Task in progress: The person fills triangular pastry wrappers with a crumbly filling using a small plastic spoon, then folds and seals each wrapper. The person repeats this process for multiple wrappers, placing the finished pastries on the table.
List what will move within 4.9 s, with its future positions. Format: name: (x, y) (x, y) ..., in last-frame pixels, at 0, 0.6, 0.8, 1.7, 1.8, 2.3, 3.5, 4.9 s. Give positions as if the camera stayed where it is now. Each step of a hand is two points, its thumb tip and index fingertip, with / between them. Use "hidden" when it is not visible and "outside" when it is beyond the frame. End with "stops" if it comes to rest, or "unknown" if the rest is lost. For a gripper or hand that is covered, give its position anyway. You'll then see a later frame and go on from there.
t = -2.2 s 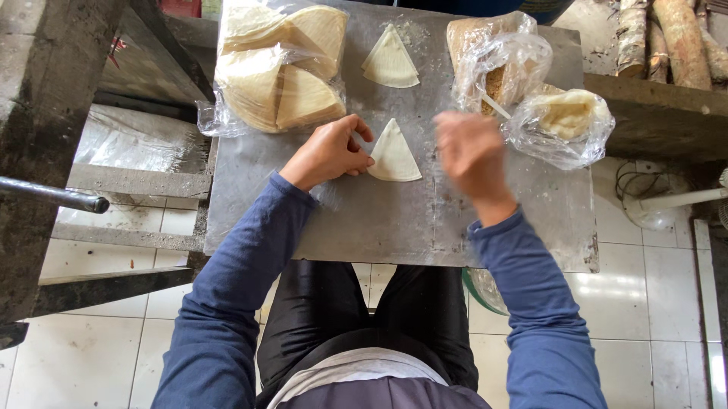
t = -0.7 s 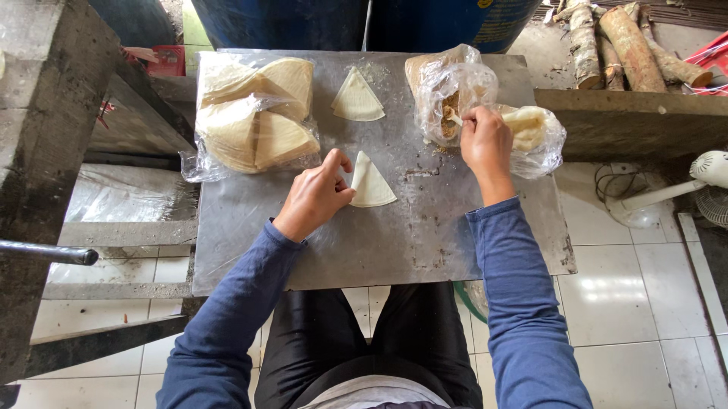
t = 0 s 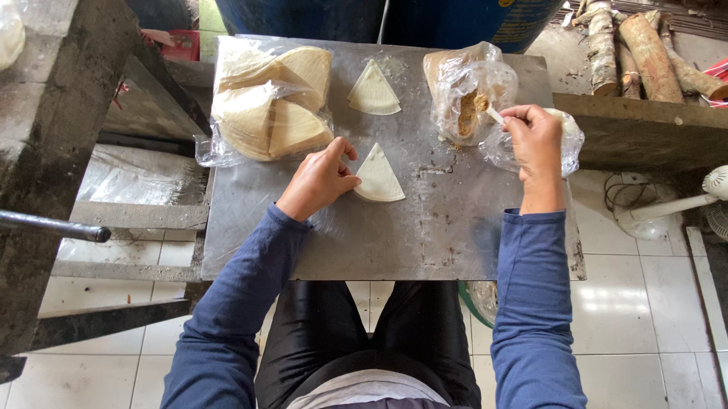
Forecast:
small white plastic spoon: (494, 114) (393, 173) (382, 176) (377, 179) (379, 180) (475, 116) (458, 123) (458, 123)
triangular pastry wrapper: (378, 178) (378, 178) (378, 178) (378, 178) (378, 178) (376, 173) (373, 173) (373, 164)
left hand: (357, 180)/(349, 157) (351, 180)/(344, 159) (351, 180)/(344, 159) (353, 178)/(347, 158) (353, 177)/(347, 158) (357, 174)/(352, 158) (359, 181)/(357, 164) (362, 185)/(358, 179)
right hand: (505, 118)/(500, 112) (413, 171)/(408, 168) (402, 180)/(395, 174) (399, 187)/(391, 179) (402, 184)/(395, 178) (491, 129)/(487, 122) (384, 181)/(374, 174) (371, 193)/(371, 179)

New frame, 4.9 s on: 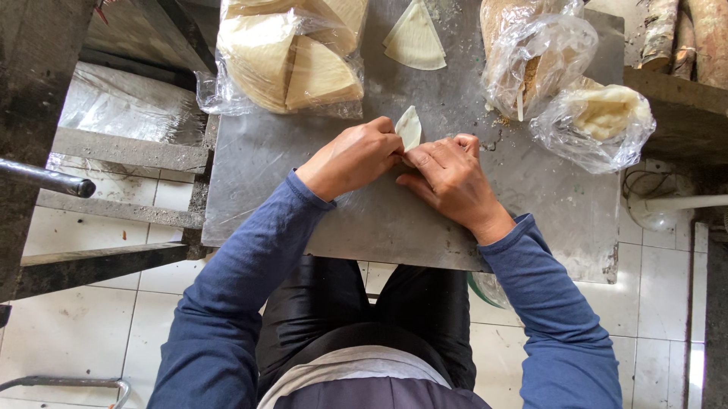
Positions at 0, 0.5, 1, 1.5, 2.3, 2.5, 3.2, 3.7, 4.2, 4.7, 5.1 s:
triangular pastry wrapper: (408, 136) (407, 140) (410, 136) (408, 135) (409, 132) (408, 130) (407, 139) (412, 127) (483, 118) hidden hidden
left hand: (396, 161)/(392, 153) (397, 153)/(397, 143) (398, 158)/(396, 146) (396, 155)/(395, 142) (390, 140)/(389, 135) (391, 134)/(392, 129) (396, 139)/(389, 129) (397, 128)/(395, 119) (405, 116)/(402, 102) (404, 120)/(399, 110) (400, 112)/(394, 108)
right hand: (407, 173)/(410, 157) (416, 159)/(413, 148) (411, 163)/(412, 154) (409, 159)/(412, 149) (411, 147)/(414, 138) (411, 141)/(414, 134) (408, 159)/(412, 133) (410, 139)/(415, 104) (496, 135)/(500, 128) (556, 284)/(555, 287) (560, 282)/(567, 287)

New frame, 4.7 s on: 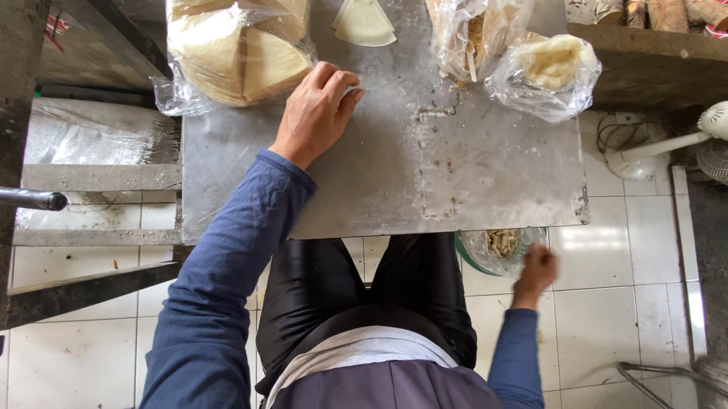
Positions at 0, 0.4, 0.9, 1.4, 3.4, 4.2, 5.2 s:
triangular pastry wrapper: (364, 22) (364, 22) (364, 22) (360, 11) outside (373, 103) (373, 103)
left hand: (359, 94)/(352, 84) (354, 86)/(347, 83) (332, 77)/(332, 65) (334, 73)/(334, 63) (338, 67)/(335, 56) (357, 102)/(346, 98) (360, 101)/(354, 97)
right hand: (540, 237)/(540, 240) (546, 236)/(554, 239) (619, 177)/(630, 174) (372, 46)/(367, 38) outside (420, 78)/(417, 65) outside

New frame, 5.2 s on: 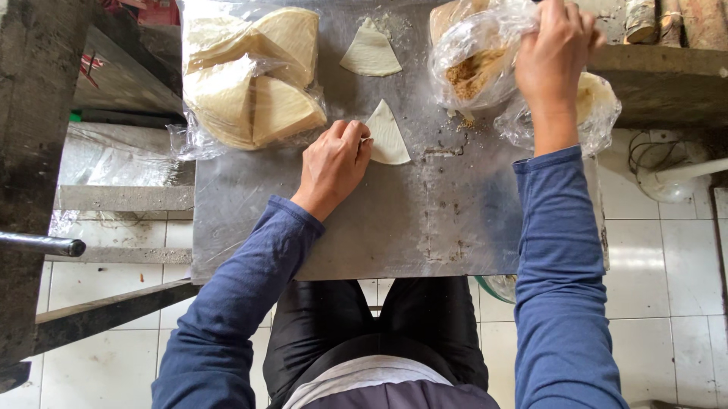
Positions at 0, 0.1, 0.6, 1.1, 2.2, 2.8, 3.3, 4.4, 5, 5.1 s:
small white plastic spoon: hidden hidden hidden hidden (476, 90) (494, 87) (407, 138) (383, 147) (493, 76) (488, 79)
left hand: (368, 140)/(362, 137) (367, 140)/(362, 136) (364, 140)/(362, 134) (364, 142)/(356, 130) (357, 140)/(348, 133) (353, 143)/(344, 134) (349, 147)/(339, 136) (347, 146)/(338, 134) (345, 136)/(340, 129) (347, 135)/(342, 129)
right hand: (531, 29)/(534, 30) (528, 26)/(530, 28) (526, 48)/(544, 27) (461, 100)/(460, 94) (488, 91)/(487, 89) (508, 94)/(507, 90) (428, 137)/(426, 134) (413, 150)/(403, 147) (509, 90)/(505, 88) (498, 88)/(501, 78)

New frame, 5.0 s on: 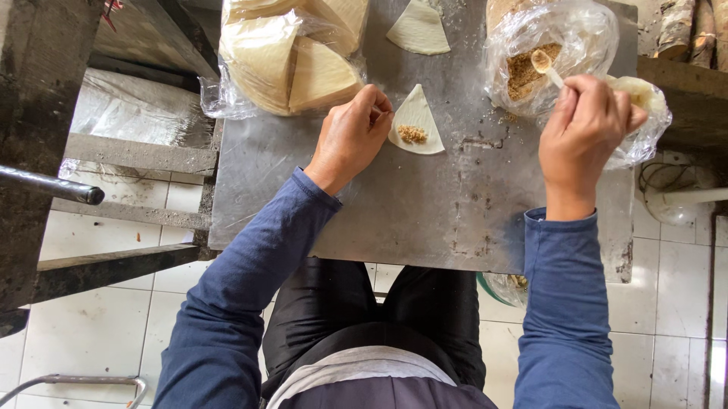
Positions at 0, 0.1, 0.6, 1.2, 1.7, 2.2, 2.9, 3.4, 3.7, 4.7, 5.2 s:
small white plastic spoon: (552, 74) (546, 76) (521, 89) stops
left hand: (388, 116)/(383, 108) (389, 116)/(385, 108) (396, 129)/(397, 113) (395, 134)/(397, 116) (400, 146)/(401, 137) (405, 142)/(399, 132) (404, 132)/(404, 127) (406, 145)/(401, 133) (404, 136)/(400, 129) (403, 120)/(397, 116) (402, 116)/(398, 113)
right hand: (565, 91)/(561, 89) (553, 88)/(559, 78) (442, 150)/(437, 142) (417, 140)/(418, 125) (412, 148)/(411, 135) (412, 145)/(414, 132) (422, 138)/(421, 127) (415, 142)/(416, 134) (411, 144)/(416, 133) (414, 131)/(416, 118) (416, 124)/(418, 114)

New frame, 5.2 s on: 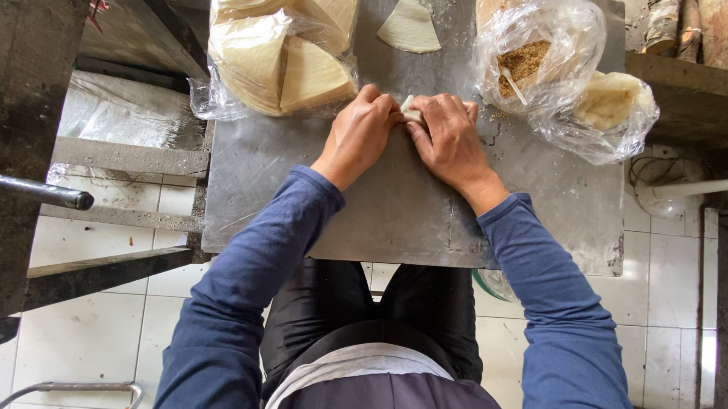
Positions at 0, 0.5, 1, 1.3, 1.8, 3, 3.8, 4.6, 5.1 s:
triangular pastry wrapper: (409, 110) (408, 108) (406, 110) (408, 102) (407, 94) hidden hidden hidden hidden
triangular pastry wrapper: (408, 28) (408, 28) (408, 28) (408, 28) (408, 28) (408, 28) (408, 28) (412, 71) (415, 103)
left hand: (396, 115)/(392, 111) (402, 115)/(393, 110) (391, 113)/(397, 98) (384, 107)/(392, 89) (387, 103)/(392, 91) (392, 109)/(394, 102) (378, 94)/(380, 77) (381, 94)/(383, 75) (393, 103)/(387, 88)
right hand: (410, 123)/(412, 112) (411, 119)/(413, 111) (403, 134)/(414, 99) (401, 126)/(415, 78) (415, 101)/(416, 89) (589, 283)/(595, 284) (416, 78)/(415, 55) unknown

